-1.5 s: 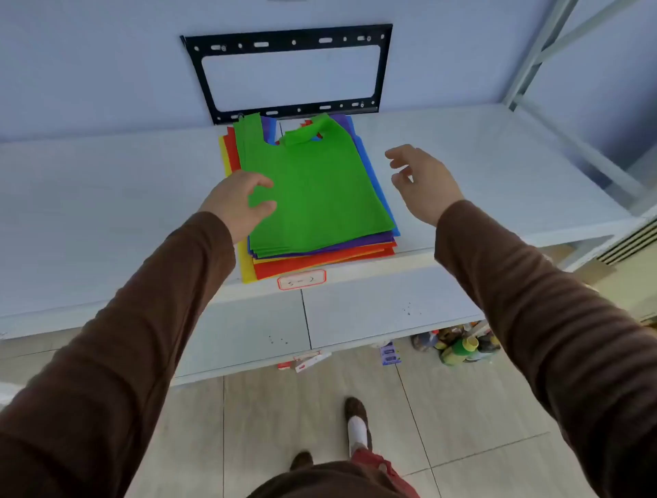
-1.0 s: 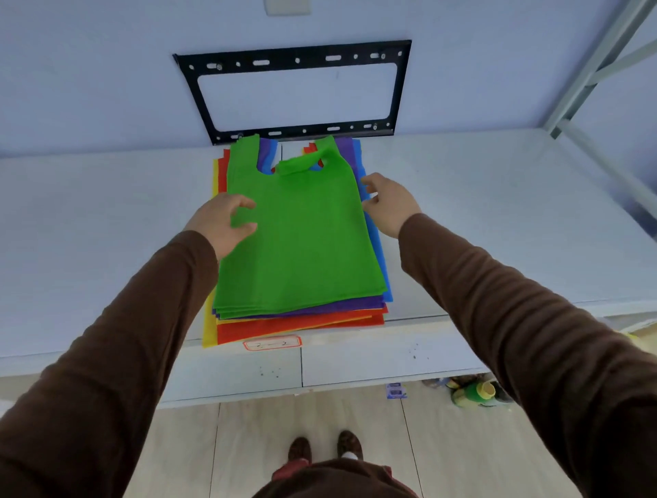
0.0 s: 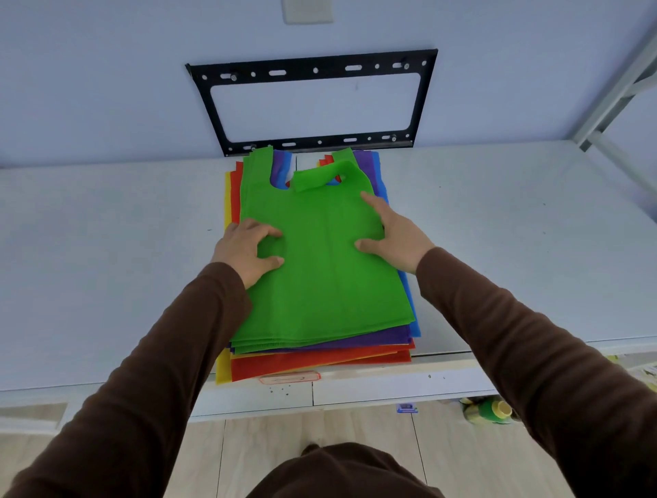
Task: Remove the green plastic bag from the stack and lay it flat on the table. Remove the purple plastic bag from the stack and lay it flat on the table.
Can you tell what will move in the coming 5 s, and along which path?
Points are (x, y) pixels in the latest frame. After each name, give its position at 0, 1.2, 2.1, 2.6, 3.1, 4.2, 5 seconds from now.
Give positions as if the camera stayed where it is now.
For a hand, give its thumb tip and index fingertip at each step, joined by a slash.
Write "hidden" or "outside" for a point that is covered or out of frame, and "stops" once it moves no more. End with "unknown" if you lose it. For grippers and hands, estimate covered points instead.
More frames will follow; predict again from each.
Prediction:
green plastic bag: (320, 259) (373, 259) (378, 259) (607, 128) (577, 243) (580, 235) (580, 235)
purple plastic bag: hidden (279, 303) (279, 303) (279, 303) (279, 303) (279, 303) (312, 265)
left hand: (282, 259)/(278, 233) (310, 217)/(270, 198) (315, 234)/(313, 192) (517, 129)/(509, 56) (519, 222)/(506, 181) (354, 248)/(354, 231) (267, 283)/(268, 261)
right hand: (355, 250)/(361, 203) (430, 255)/(442, 228) (441, 278)/(425, 244) outside outside/(652, 236) (472, 258)/(461, 235) (356, 289)/(387, 248)

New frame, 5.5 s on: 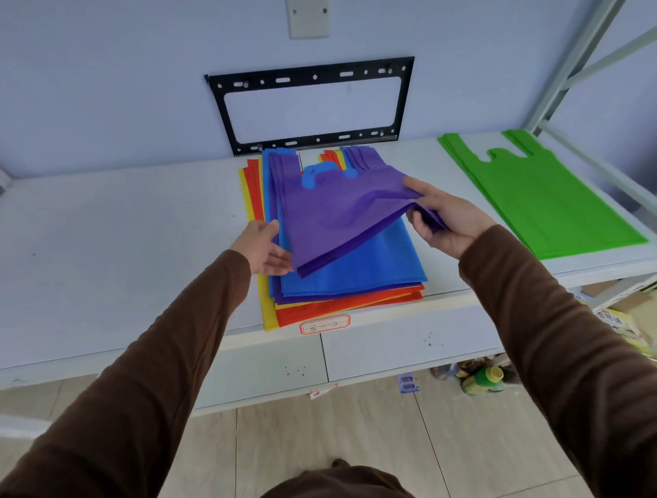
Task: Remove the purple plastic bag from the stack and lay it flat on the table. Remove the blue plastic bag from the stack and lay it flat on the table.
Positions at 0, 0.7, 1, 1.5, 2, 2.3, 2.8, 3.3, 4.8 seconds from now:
purple plastic bag: (339, 211) (330, 227) (155, 133) (63, 269) (42, 276) (35, 270) stops
blue plastic bag: (364, 262) (364, 262) (364, 262) (364, 262) (364, 262) (364, 262) (364, 262) (364, 262) (350, 225)
left hand: (282, 222)/(277, 230) (273, 205)/(276, 165) (67, 116)/(44, 48) outside outside outside (154, 227)/(164, 210) (288, 227)/(276, 223) (306, 220)/(301, 194)
right hand: (409, 204)/(403, 184) (372, 224)/(365, 193) (185, 145)/(187, 97) (57, 288)/(81, 252) (39, 303)/(68, 268) (51, 274)/(72, 251) (237, 252)/(249, 233) (381, 244)/(388, 225) (398, 254)/(388, 223)

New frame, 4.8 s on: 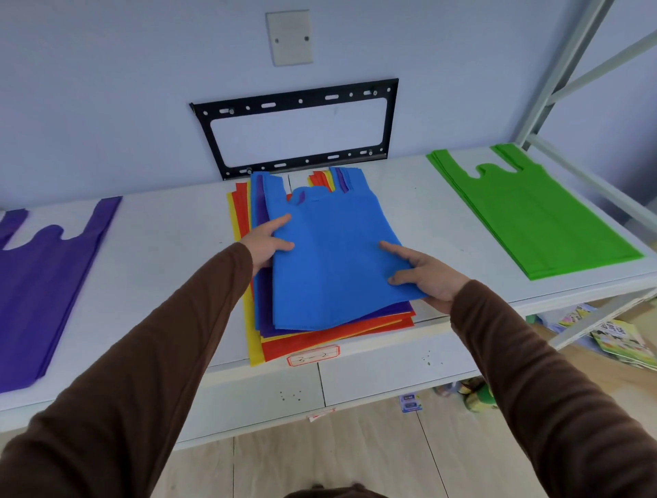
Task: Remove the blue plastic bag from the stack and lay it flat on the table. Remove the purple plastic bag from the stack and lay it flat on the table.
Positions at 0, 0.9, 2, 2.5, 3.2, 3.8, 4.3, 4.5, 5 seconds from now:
blue plastic bag: (334, 255) (157, 286) stops
purple plastic bag: (264, 300) (264, 300) (264, 300) (326, 258) (340, 235) (334, 259) (24, 156) outside (4, 315)
left hand: (293, 246)/(288, 219) (115, 280)/(111, 244) (241, 255)/(242, 245) (282, 264)/(254, 254) (282, 228)/(284, 233) (294, 253)/(283, 218) outside outside outside
right hand: (387, 280)/(377, 247) (200, 310)/(210, 270) (332, 273)/(334, 263) (380, 292)/(390, 264) (419, 235)/(398, 257) (384, 279)/(372, 240) (68, 214)/(80, 139) outside/(17, 200) (17, 352)/(41, 304)

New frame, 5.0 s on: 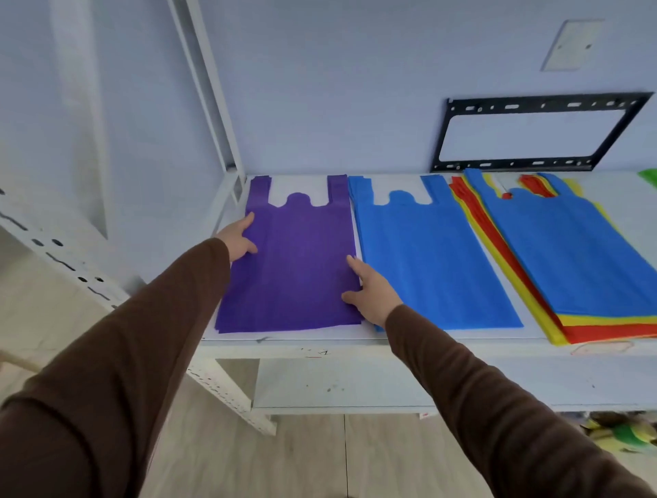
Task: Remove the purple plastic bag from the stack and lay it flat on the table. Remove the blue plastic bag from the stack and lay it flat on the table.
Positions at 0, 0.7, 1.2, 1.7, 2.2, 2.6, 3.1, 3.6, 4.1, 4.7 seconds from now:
purple plastic bag: (296, 262) (314, 255) stops
blue plastic bag: (573, 249) (573, 249) (573, 249) (573, 249) (574, 248) (578, 245) (581, 240) (608, 255) (564, 232) (413, 263)
left hand: (257, 251)/(252, 215) (332, 229)/(327, 212) (551, 269)/(543, 254) (624, 280)/(613, 261) outside outside outside/(629, 257) (603, 237)/(556, 227) (536, 196)/(528, 152) (375, 249)/(366, 214)
right hand: (343, 294)/(348, 257) (432, 273)/(427, 259) outside outside outside outside (645, 257)/(621, 229) outside outside/(647, 206) (486, 277)/(483, 242)

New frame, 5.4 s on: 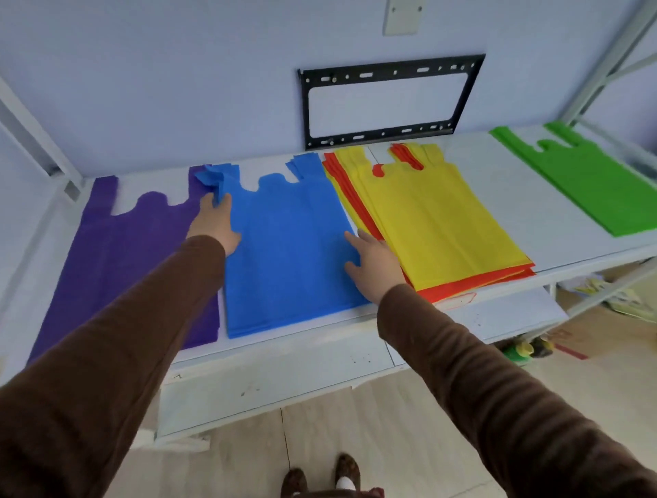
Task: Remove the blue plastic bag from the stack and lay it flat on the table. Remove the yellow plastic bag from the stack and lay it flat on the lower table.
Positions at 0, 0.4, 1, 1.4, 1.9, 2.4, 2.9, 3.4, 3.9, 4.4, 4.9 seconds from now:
yellow plastic bag: (436, 221) (436, 221) (431, 219) (435, 209) (440, 206) (457, 226) (447, 228) (453, 226) (494, 327) outside (254, 459)
left hand: (238, 234)/(227, 198) (367, 233)/(368, 208) (435, 288)/(433, 259) (431, 242)/(432, 238) (434, 238)/(398, 225) (422, 212)/(391, 197) (397, 222)/(388, 190) (411, 224)/(403, 199) (403, 313)/(398, 239) outside/(246, 473) (211, 434)/(204, 390)
right hand: (352, 260)/(350, 230) (471, 255)/(465, 244) (480, 284)/(473, 272) (490, 251)/(467, 267) (508, 232)/(501, 220) (522, 245)/(500, 224) (502, 233)/(493, 216) (507, 231)/(495, 214) (578, 370)/(572, 325) outside (313, 432)/(305, 404)

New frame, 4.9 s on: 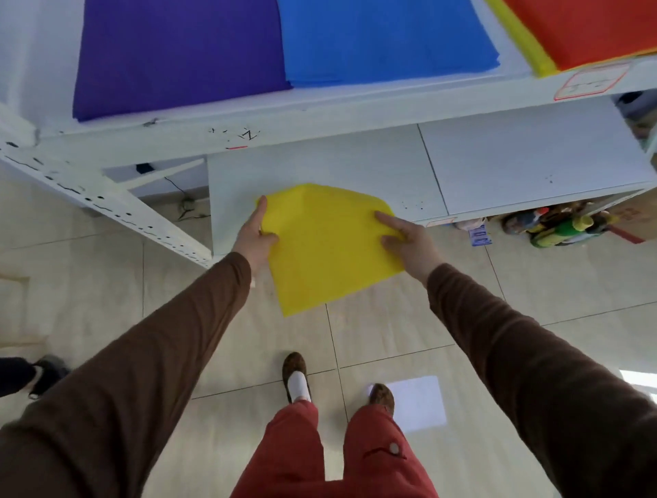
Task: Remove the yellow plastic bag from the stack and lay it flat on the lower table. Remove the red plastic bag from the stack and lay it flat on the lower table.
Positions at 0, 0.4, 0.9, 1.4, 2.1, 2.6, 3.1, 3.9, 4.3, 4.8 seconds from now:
yellow plastic bag: (328, 241) (288, 164) (287, 197) (348, 207) stops
red plastic bag: (585, 26) (585, 26) (585, 26) (585, 26) (585, 26) (585, 26) (585, 26) outside outside outside
left hand: (273, 236)/(262, 196) (229, 155)/(234, 152) (256, 199)/(249, 175) (271, 204)/(271, 189) (454, 175)/(468, 143) (644, 16)/outside outside outside outside outside
right hand: (381, 237)/(373, 212) (335, 165)/(336, 139) (328, 216)/(326, 200) (346, 223)/(346, 213) (564, 188)/(561, 161) outside outside outside outside outside

